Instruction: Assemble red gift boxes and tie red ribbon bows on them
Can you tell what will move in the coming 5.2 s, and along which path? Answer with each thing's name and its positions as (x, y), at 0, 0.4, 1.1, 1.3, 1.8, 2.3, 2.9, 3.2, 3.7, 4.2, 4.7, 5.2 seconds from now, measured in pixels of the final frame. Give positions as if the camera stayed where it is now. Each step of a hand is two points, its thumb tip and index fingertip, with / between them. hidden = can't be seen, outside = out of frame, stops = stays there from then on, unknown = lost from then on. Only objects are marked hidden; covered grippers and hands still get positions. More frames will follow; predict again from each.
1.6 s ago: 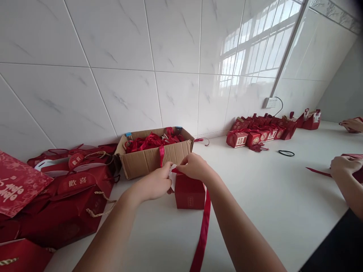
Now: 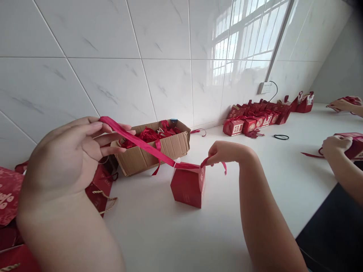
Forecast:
small red gift box: (188, 185) (186, 187) (183, 193) (183, 194) (183, 194) (185, 194) (186, 197) stops
red satin ribbon: (184, 165) (182, 169) (180, 171) (180, 170) (180, 170) (181, 169) (181, 135) (179, 133) (181, 139) (178, 138) (181, 137) (182, 142)
left hand: (105, 125)/(111, 132) (102, 123)/(105, 124) (146, 126)/(143, 115) (146, 125)/(144, 113) (159, 125)/(159, 111) (158, 122)/(143, 99) (182, 129)/(175, 122) (180, 127)/(165, 106) (177, 133)/(172, 122) (173, 128)/(172, 122) (185, 141)/(182, 127) (175, 145)/(171, 134)
right hand: (206, 166)/(213, 166) (202, 140)/(201, 147) (202, 122)/(197, 118) (201, 123)/(197, 117) (200, 125)/(197, 107) (204, 117)/(201, 105) (181, 134)/(178, 128) (183, 130)/(182, 121) (195, 133)/(186, 136) (195, 135)/(182, 140) (194, 137)/(181, 141) (198, 142)/(187, 146)

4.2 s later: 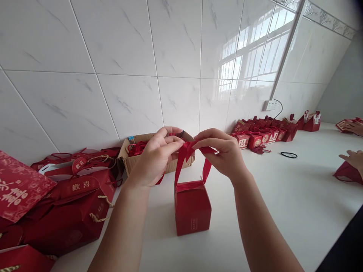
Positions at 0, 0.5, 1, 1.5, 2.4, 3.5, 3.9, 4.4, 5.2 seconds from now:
small red gift box: (193, 209) (193, 209) (193, 209) (192, 217) (197, 237) outside outside outside outside
red satin ribbon: (188, 149) (190, 148) (191, 153) (188, 183) (194, 199) (206, 235) (205, 239) (206, 247) (208, 237)
left hand: (185, 139)/(183, 133) (194, 152)/(192, 138) (185, 155)/(182, 145) (135, 183)/(136, 174) (187, 202)/(188, 194) (200, 243)/(177, 241) (199, 246)/(176, 239) (202, 258)/(181, 241) (213, 220)/(209, 220)
right hand: (204, 147)/(192, 151) (203, 149)/(191, 151) (206, 153)/(196, 156) (242, 186)/(233, 189) (205, 205)/(201, 195) (223, 228)/(229, 235) (228, 234)/(235, 228) (243, 238)/(250, 259) (210, 238)/(210, 223)

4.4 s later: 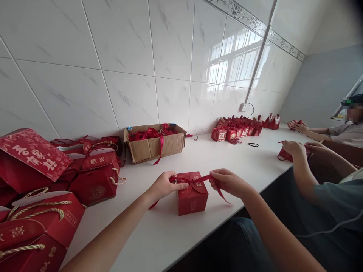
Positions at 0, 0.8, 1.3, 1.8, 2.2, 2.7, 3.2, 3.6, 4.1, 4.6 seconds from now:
small red gift box: (192, 194) (194, 198) (194, 197) (196, 197) (196, 197) (195, 198) (195, 201) (193, 200) (190, 208) (191, 209)
red satin ribbon: (192, 181) (193, 175) (191, 177) (190, 174) (195, 174) (192, 176) (191, 179) (193, 176) (194, 189) (194, 189)
left hand: (189, 185)/(177, 183) (195, 165)/(193, 168) (185, 180)/(176, 178) (194, 163)/(188, 170) (195, 171)/(192, 166) (193, 179)/(189, 175) (191, 177)/(190, 176) (193, 181)/(192, 179) (191, 184)/(192, 187) (187, 184)/(191, 187)
right hand: (210, 173)/(213, 184) (194, 173)/(194, 171) (194, 174)/(195, 178) (191, 179)/(189, 181) (194, 174)/(201, 186) (195, 173)/(197, 174) (193, 180)/(190, 185) (194, 176)/(189, 181) (203, 188)/(200, 179) (196, 182)/(192, 177)

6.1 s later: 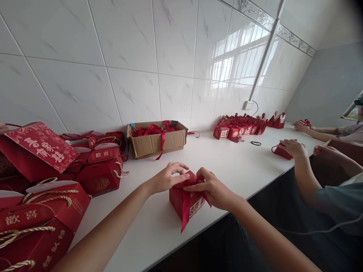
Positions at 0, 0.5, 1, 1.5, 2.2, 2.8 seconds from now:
small red gift box: (187, 199) (187, 200) (189, 202) (190, 202) (192, 203) (214, 132)
red satin ribbon: (188, 184) (190, 184) (196, 184) (196, 182) (195, 185) (214, 126)
left hand: (189, 176)/(185, 183) (195, 178)/(193, 179) (197, 181)/(192, 184) (199, 183)/(186, 185) (191, 170)/(190, 178) (176, 170)/(174, 170)
right hand: (201, 186)/(183, 188) (202, 186)/(184, 190) (202, 176)/(207, 178) (205, 175)/(218, 175) (215, 209)/(205, 170) (210, 174)/(218, 166)

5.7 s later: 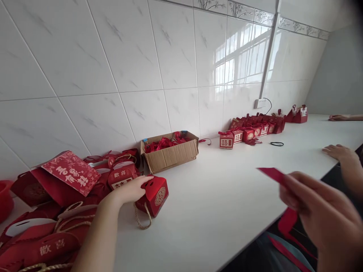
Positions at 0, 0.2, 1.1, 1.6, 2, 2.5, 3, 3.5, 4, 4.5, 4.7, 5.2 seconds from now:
red gift box with gold rope handle: (153, 196) (173, 197) (199, 209) (203, 206) (201, 207) (216, 214) (216, 217) (216, 217) (215, 218) (213, 218) (214, 219) (214, 213)
red satin ribbon: (286, 208) (264, 210) (218, 203) (221, 193) (251, 201) (232, 210) (224, 206) (225, 208) (222, 207) (217, 207) (217, 207) (208, 188)
left hand: (145, 189)/(153, 177) (171, 190)/(176, 181) (200, 189)/(201, 197) (202, 181)/(202, 178) (191, 188)/(193, 183) (198, 188)/(202, 179) (199, 188)/(202, 180) (199, 188)/(202, 181) (200, 188)/(202, 182) (199, 189)/(202, 184) (203, 188)/(202, 191) (170, 153)/(167, 148)
right hand: (276, 179)/(283, 200) (243, 180)/(255, 200) (209, 191)/(217, 207) (227, 185)/(222, 190) (314, 191)/(304, 194) (222, 187)/(220, 198) (215, 194)/(214, 204) (218, 190)/(217, 201) (215, 192)/(213, 202) (213, 196)/(214, 206) (212, 198)/(211, 206) (231, 192)/(227, 192)

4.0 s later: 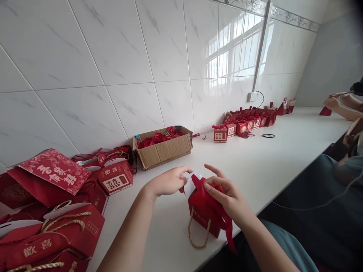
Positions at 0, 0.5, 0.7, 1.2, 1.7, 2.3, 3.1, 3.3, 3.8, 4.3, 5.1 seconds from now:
red gift box with gold rope handle: (206, 208) (205, 208) (206, 209) (206, 204) (204, 203) (202, 201) (207, 198) (211, 198) stops
red satin ribbon: (213, 196) (209, 197) (209, 197) (199, 179) (205, 188) (210, 184) (211, 180) (212, 180) (212, 183) (214, 181) (211, 178)
left hand: (191, 180)/(195, 174) (191, 181)/(194, 176) (195, 180)/(194, 183) (159, 145)/(156, 142) (191, 181)/(192, 175) (192, 181)/(183, 186) (196, 183)/(181, 189) (197, 183)/(182, 191) (198, 185)/(182, 192) (188, 197)/(186, 202) (192, 149)/(193, 147)
right hand: (206, 183)/(205, 192) (204, 187)/(205, 196) (203, 189)/(203, 196) (222, 182)/(219, 183) (219, 210)/(221, 210) (237, 176)/(234, 178) (236, 169)/(240, 180) (235, 176)/(242, 189) (235, 186)/(242, 195) (235, 189)/(233, 195) (242, 154)/(234, 152)

